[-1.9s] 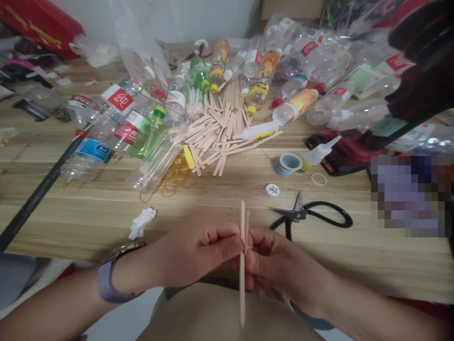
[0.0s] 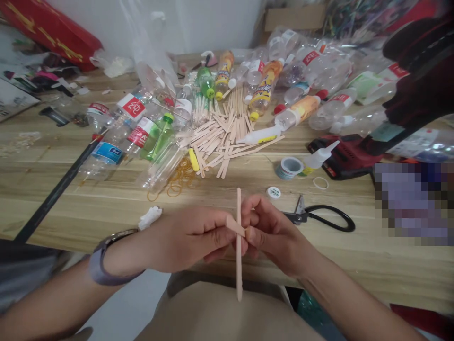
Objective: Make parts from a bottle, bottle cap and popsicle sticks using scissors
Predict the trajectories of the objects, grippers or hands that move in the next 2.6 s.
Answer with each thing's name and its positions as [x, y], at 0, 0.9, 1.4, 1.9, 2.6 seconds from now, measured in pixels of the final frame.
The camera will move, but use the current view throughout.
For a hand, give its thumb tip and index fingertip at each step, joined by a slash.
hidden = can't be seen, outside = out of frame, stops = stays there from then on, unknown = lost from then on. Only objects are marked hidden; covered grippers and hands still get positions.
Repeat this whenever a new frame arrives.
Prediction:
popsicle stick with a thin skewer through it: [239, 244] [219, 243] [223, 238] [219, 227] [224, 237]
flat wooden popsicle stick: [238, 228] [313, 202] [233, 183] [223, 182] [223, 182]
left hand: [244, 232]/[240, 262] [221, 234]/[210, 259] [220, 223]/[217, 238] [224, 214]/[215, 235] [225, 222]/[219, 242]
right hand: [245, 231]/[242, 220] [305, 225]/[305, 244] [242, 188]/[233, 188] [237, 199]/[228, 195] [267, 196]/[261, 200]

